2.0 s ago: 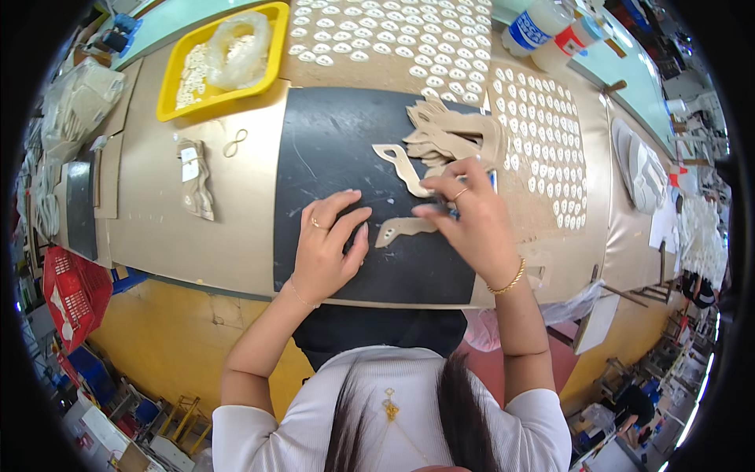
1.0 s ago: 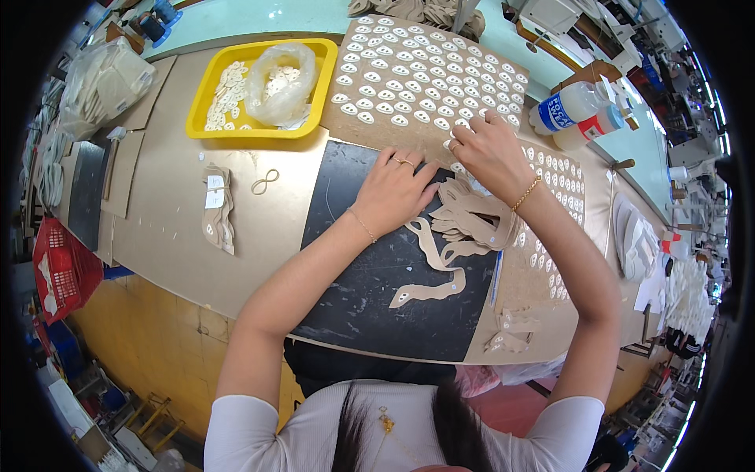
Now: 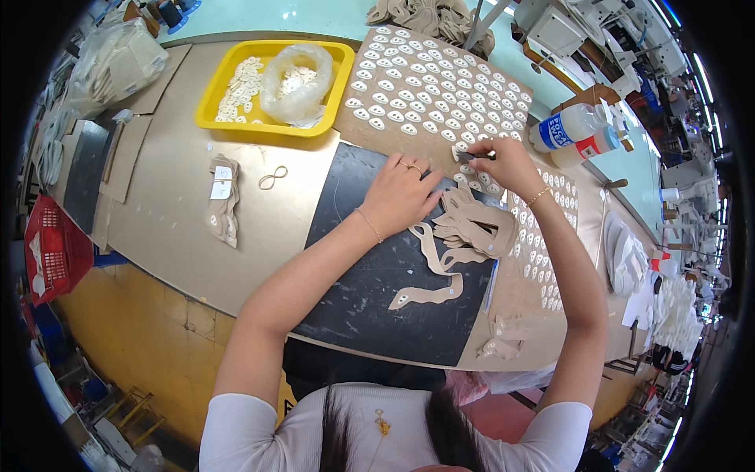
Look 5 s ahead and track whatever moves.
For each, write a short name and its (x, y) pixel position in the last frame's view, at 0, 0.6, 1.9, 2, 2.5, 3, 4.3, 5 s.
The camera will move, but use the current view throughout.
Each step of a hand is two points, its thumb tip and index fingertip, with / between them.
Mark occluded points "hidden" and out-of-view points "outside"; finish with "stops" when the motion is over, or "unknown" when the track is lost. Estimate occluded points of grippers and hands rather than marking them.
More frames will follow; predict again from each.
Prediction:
beige U-shaped shoe piece: (455, 280) (455, 280) (455, 280) (455, 280) (410, 268) (397, 264) (420, 250) (417, 249)
small white eyelet insert: (459, 153) (400, 250) (388, 252) stops
thread snips with blue-green handle: (477, 156) (429, 260) (423, 252) (425, 255) (431, 260) (419, 256) (416, 238) (412, 234)
left hand: (437, 195)/(437, 175) (380, 201)/(385, 186) (386, 242)/(392, 235) (376, 239)/(384, 225) (369, 254)/(374, 233) (364, 275)/(369, 258) (366, 282)/(378, 260) (370, 284)/(376, 266)
right hand: (472, 165)/(469, 150) (420, 267)/(424, 256) (424, 258)/(432, 241) (427, 257)/(430, 242) (416, 258)/(414, 256) (399, 259)/(403, 256) (399, 249)/(404, 244) (411, 248)/(413, 247)

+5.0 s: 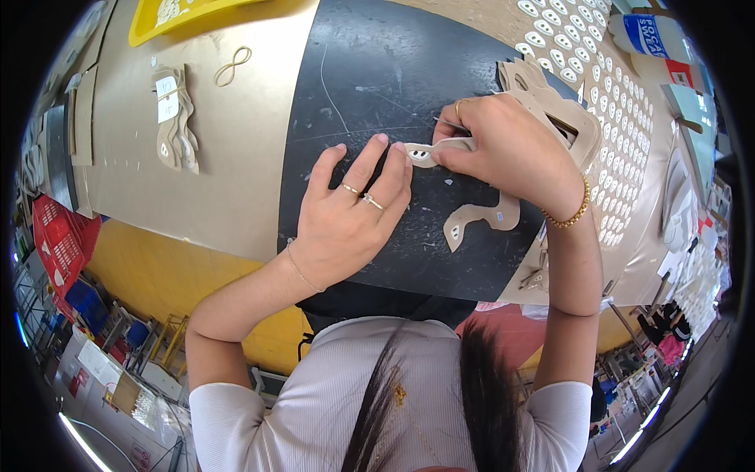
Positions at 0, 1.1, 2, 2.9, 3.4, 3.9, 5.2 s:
beige U-shaped shoe piece: (458, 144) (453, 141) (456, 131) (495, 132) (492, 130) (487, 131) (442, 233)
small white eyelet insert: (420, 155) (422, 154) (426, 150) (423, 148) (423, 147) (420, 148) (422, 208)
thread snips with blue-green handle: (451, 124) (448, 120) (449, 109) (489, 194) (509, 160) hidden hidden
left hand: (388, 194)/(397, 169) (393, 194)/(410, 160) (395, 188)/(414, 152) (387, 171)/(410, 136) (387, 178)/(417, 146) (386, 163)/(405, 141) (376, 143)/(403, 117)
right hand: (451, 146)/(453, 143) (443, 147)/(451, 134) (444, 138)/(458, 125) (476, 191)/(482, 166) (495, 143)/(510, 113) (448, 189)/(432, 155) (464, 265)/(460, 260)

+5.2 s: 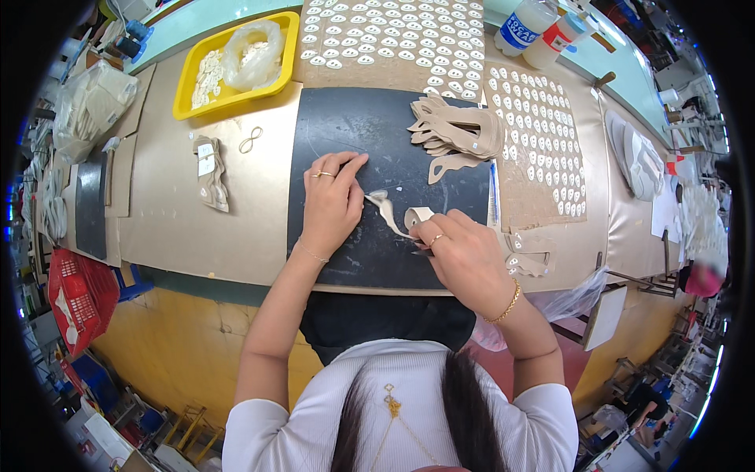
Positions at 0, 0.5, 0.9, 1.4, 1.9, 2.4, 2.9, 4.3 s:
beige U-shaped shoe piece: (407, 230) (419, 181) (400, 163) (413, 168) (380, 205) (382, 206) (384, 207) (413, 169)
small white eyelet insert: (377, 197) (379, 226) (378, 223) (368, 212) (369, 207) stops
left hand: (350, 183)/(363, 160) (348, 238)/(350, 218) (386, 253)/(368, 225) (366, 234)/(356, 211) (368, 244)/(367, 216) (368, 246)/(370, 216) (372, 242)/(374, 214) (364, 242)/(367, 213)
right hand: (427, 244)/(421, 238) (428, 193)/(431, 172) (412, 222)/(386, 208) (387, 213)/(387, 205) (383, 202)/(384, 195) (387, 200)/(389, 191) (387, 199)/(390, 189) (411, 211)/(382, 197)

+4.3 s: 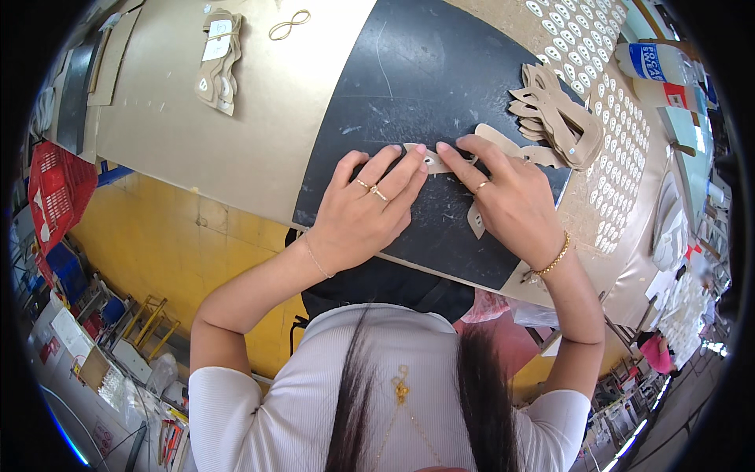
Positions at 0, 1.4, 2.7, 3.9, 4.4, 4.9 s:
beige U-shaped shoe piece: (493, 138) (539, 246) (550, 284) (568, 279) stops
thread snips with blue-green handle: hidden hidden (576, 283) (598, 246) (601, 242) (594, 240)
left hand: (400, 196)/(418, 166) (380, 192)/(417, 181) (367, 173)/(396, 161) (517, 252)/(540, 246) (515, 246)/(536, 239) (515, 246)/(536, 239)
right hand: (471, 185)/(444, 154) (533, 274)/(540, 268) (567, 269)/(567, 263) (596, 255)/(603, 247) stops

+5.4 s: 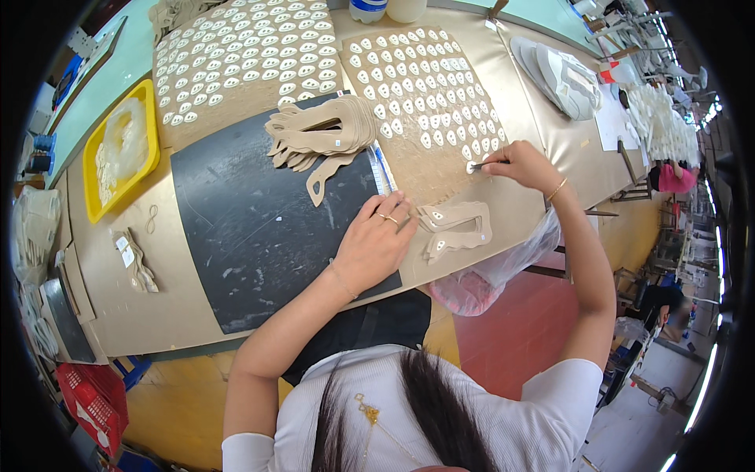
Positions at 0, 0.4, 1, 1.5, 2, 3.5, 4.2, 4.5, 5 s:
small white eyelet insert: (471, 168) (430, 195) (293, 245) (291, 250) (291, 250) (291, 247) (290, 253) (293, 256) (297, 259)
beige U-shaped shoe piece: hidden hidden hidden (337, 114) (313, 129) (321, 203) (326, 203) (330, 208) (327, 218)
thread snips with blue-green handle: (487, 164) (457, 196) (417, 167) (377, 141) (329, 134) (346, 201) (357, 194) (361, 203) (353, 248)
left hand: (404, 237)/(413, 218) (399, 237)/(403, 214) (291, 253)/(273, 231) (280, 252)/(268, 232) (274, 253)/(266, 231) (293, 256)/(272, 210) (295, 263)/(263, 213) (296, 266)/(270, 213) (297, 270)/(285, 227)
right hand: (487, 170)/(488, 162) (449, 202)/(447, 197) (303, 264)/(314, 249) (342, 150)/(352, 140) (309, 142)/(311, 123) (326, 211)/(325, 200) (333, 207)/(333, 194) (337, 213)/(337, 204) (340, 259)/(330, 247)

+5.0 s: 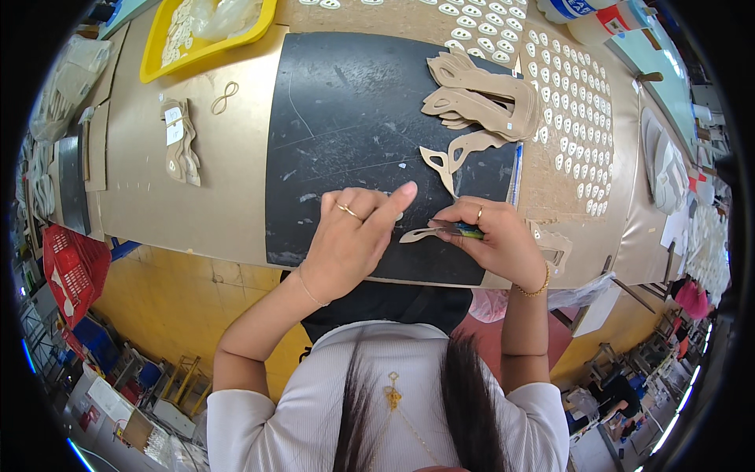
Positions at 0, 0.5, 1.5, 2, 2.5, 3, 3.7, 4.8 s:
beige U-shaped shoe piece: (449, 189) (450, 187) (458, 182) (458, 181) (458, 180) (457, 178) (457, 173) (450, 166)
thread snips with blue-green handle: (460, 230) (461, 228) (427, 216) (428, 216) (427, 214) (427, 211) (422, 207) (412, 202)
left hand: (385, 224)/(413, 180) (381, 235)/(395, 184) (365, 258)/(382, 232) (366, 258)/(384, 231) (370, 255)/(385, 229) (372, 251)/(383, 229) (370, 246)/(387, 229) (360, 246)/(381, 216)
right hand: (441, 235)/(437, 218) (438, 235)/(437, 219) (407, 220)/(412, 210) (409, 220)/(414, 210) (409, 220)/(417, 207) (411, 218)/(419, 205) (409, 212)/(421, 202) (401, 209)/(411, 198)

